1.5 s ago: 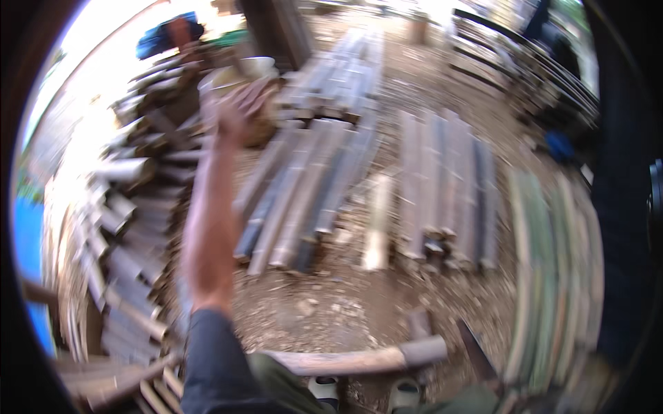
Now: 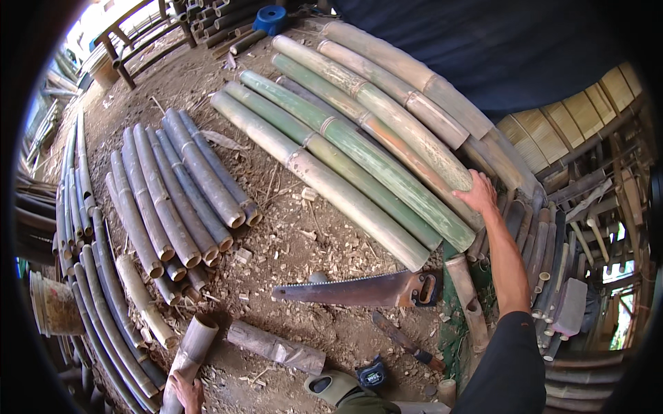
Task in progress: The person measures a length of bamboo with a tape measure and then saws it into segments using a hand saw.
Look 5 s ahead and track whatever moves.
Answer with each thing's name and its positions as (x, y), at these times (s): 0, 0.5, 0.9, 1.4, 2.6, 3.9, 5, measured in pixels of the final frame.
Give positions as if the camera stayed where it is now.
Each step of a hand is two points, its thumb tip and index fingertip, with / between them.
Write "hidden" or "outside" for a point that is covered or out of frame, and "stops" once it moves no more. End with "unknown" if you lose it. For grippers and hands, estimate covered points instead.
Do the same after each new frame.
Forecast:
grey-brown bamboo tube: (189, 362) (190, 359) (187, 371) (183, 376) (175, 395) (175, 399) (256, 389)
grey-brown bamboo tube: (412, 72) (412, 72) (402, 81) (377, 90) (270, 186) (258, 396) (276, 348)
long yellow-green bamboo pole: (381, 103) (377, 122) stops
short wooden support block: (276, 347) (276, 347) (276, 347) (276, 347) (274, 361) (278, 371) (278, 371)
left hand: (194, 386)/(176, 374) (199, 381)/(178, 374) (198, 389)/(178, 377) (206, 381)/(192, 372) (264, 371)/(233, 348) (273, 399)/(247, 374) outside
right hand: (456, 198)/(471, 173) (451, 174)/(463, 165) (458, 141)/(483, 126) (449, 152)/(465, 130) (324, 249)/(318, 234) (216, 348)/(180, 335) (353, 373)/(346, 353)

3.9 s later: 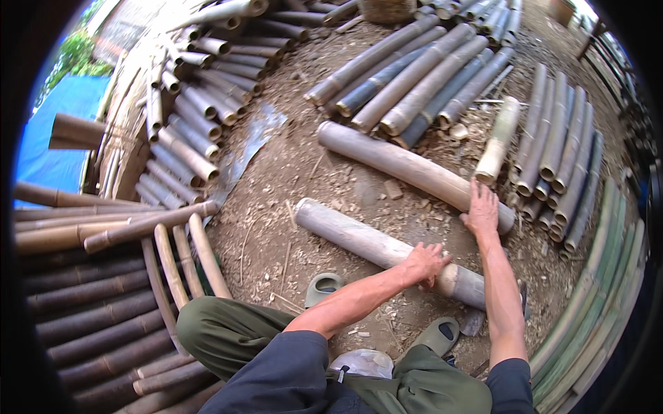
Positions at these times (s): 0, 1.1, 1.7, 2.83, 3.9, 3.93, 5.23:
hand saw: (511, 343) (511, 343) (506, 335) (500, 319) (514, 369) (515, 367) (490, 323)
grey-brown bamboo tube: (414, 172) (384, 241) (367, 225) (380, 233) (359, 142) stops
grey-brown bamboo tube: (388, 252) (507, 300) (502, 298) (523, 306) (462, 304) (464, 305) (480, 306)
left hand: (424, 286)/(444, 256) (282, 177)/(287, 187) (275, 174)/(277, 185) (316, 180)/(304, 163) (463, 302)/(491, 272) (466, 302)/(492, 272) (499, 293)/(483, 275)
right hand: (464, 219)/(477, 181) (470, 361)/(496, 354) (485, 391)/(502, 382) (477, 396)/(499, 384) outside outside (467, 380)/(491, 366)

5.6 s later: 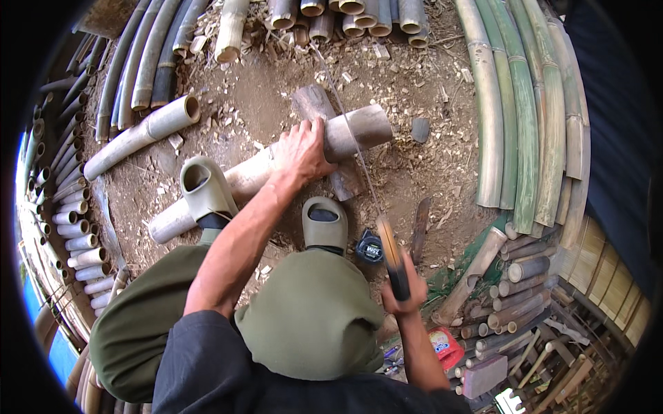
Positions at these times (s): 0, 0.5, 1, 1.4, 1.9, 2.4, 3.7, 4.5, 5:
hand saw: (371, 191) (367, 168) (361, 145) (365, 151) (363, 149) (365, 169) (361, 149) (377, 206) (365, 176)
grey-brown bamboo tube: (264, 172) (265, 171) (266, 172) (270, 170) (267, 171) (260, 173) (268, 170) (268, 167) (277, 164)
right hand: (390, 283)/(405, 252) (383, 260)/(400, 227) (381, 245)/(399, 210) (383, 254)/(402, 217) (384, 247)/(400, 211) (386, 264)/(401, 229) (379, 237)/(396, 202) (399, 292)/(415, 258) (385, 260)/(399, 226)

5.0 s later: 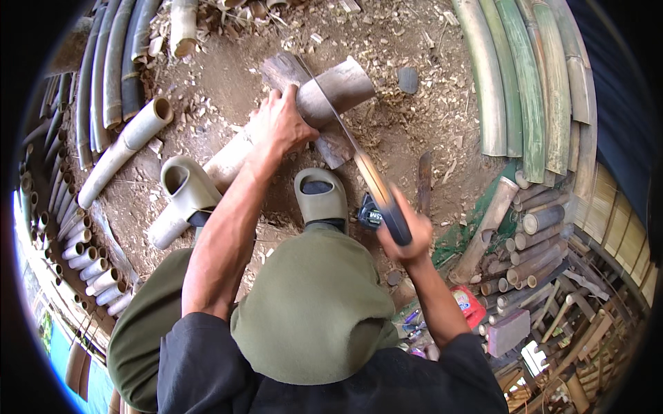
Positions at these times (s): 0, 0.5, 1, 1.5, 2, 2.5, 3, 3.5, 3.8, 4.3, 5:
hand saw: (350, 140) (324, 121) (374, 180) (343, 135) (324, 113) (335, 130) (365, 171) (372, 183) (328, 126) (365, 172) (325, 114)
grey-brown bamboo tube: (243, 148) (289, 128) (288, 132) (298, 128) (298, 127) (294, 129) (287, 128) (284, 130) (294, 128) (293, 128) (305, 126)
left hand: (309, 133)/(291, 90) (370, 91)/(350, 68) (356, 99)/(347, 89) (363, 100)/(351, 91) (365, 102)/(351, 93) (360, 97)/(346, 88) (352, 94)/(342, 85) (354, 99)/(341, 90) (359, 99)/(346, 87) (356, 102)/(344, 90) (364, 100)/(352, 90)
right hand: (387, 227)/(396, 188) (361, 187)/(364, 140) (414, 280)/(421, 241) (377, 230)/(389, 187) (363, 206)/(372, 161) (382, 235)/(390, 195) (400, 272)/(412, 233) (404, 278)/(417, 243) (370, 225)/(384, 182) (393, 259)/(405, 225) (363, 198)/(372, 157)

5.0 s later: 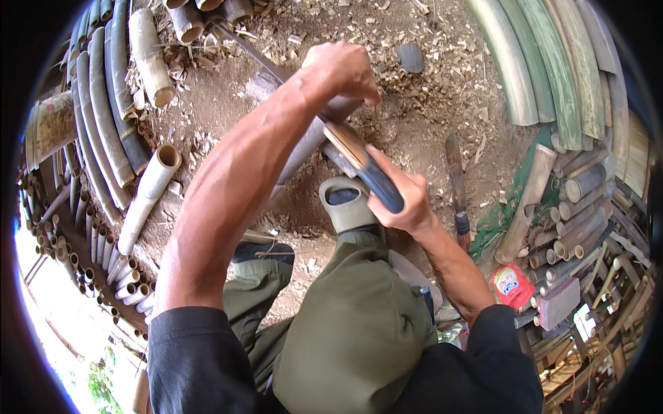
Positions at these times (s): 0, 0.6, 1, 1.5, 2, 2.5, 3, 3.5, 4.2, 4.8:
hand saw: (323, 122) (390, 189) (359, 157) (383, 180) (377, 176) (422, 184) (355, 87) stops
grey-brown bamboo tube: (298, 153) (287, 158) (293, 155) (297, 153) (301, 149) (281, 151) (281, 151) (234, 216) (150, 270) (157, 242)
left hand: (361, 94)/(342, 89) (349, 96)/(333, 90) (354, 95)/(335, 90) (354, 96)/(337, 92) (353, 95)/(340, 78) (383, 54)/(340, 31) unknown
right hand: (385, 204)/(384, 161) (433, 266)/(442, 232) (419, 245)/(423, 208) (433, 261)/(437, 225) (431, 251)/(433, 214) (430, 215)/(433, 183) (442, 213)/(449, 181) (433, 209)/(443, 176) (398, 176)/(404, 138) (418, 179)/(426, 140)

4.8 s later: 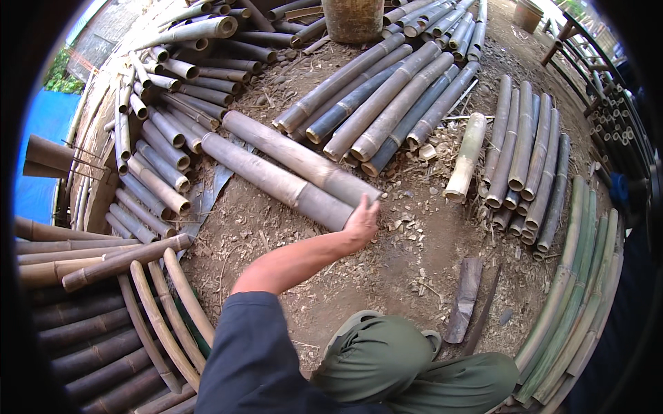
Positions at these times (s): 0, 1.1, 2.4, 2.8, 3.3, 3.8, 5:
grey-brown bamboo tube: (302, 157) (302, 157) (461, 137) (472, 135) stops
grey-brown bamboo tube: (278, 182) (258, 195) (427, 126) (453, 114) stops
short pale bamboo piece: (466, 157) (449, 191) (408, 273) (410, 280) (426, 280) (529, 327) (538, 331)
left hand: (366, 235)/(369, 222) (300, 215)/(278, 224) (430, 165)/(401, 130) (417, 211)/(413, 187) (313, 246)/(317, 230) (327, 225)/(326, 209) (324, 181)/(322, 177)
right hand: (466, 367)/(482, 355) (446, 242)/(464, 217) (443, 189)/(461, 179) (416, 292)/(429, 266) (401, 317)/(420, 294) (509, 339)/(522, 331) (596, 335)/(593, 327)

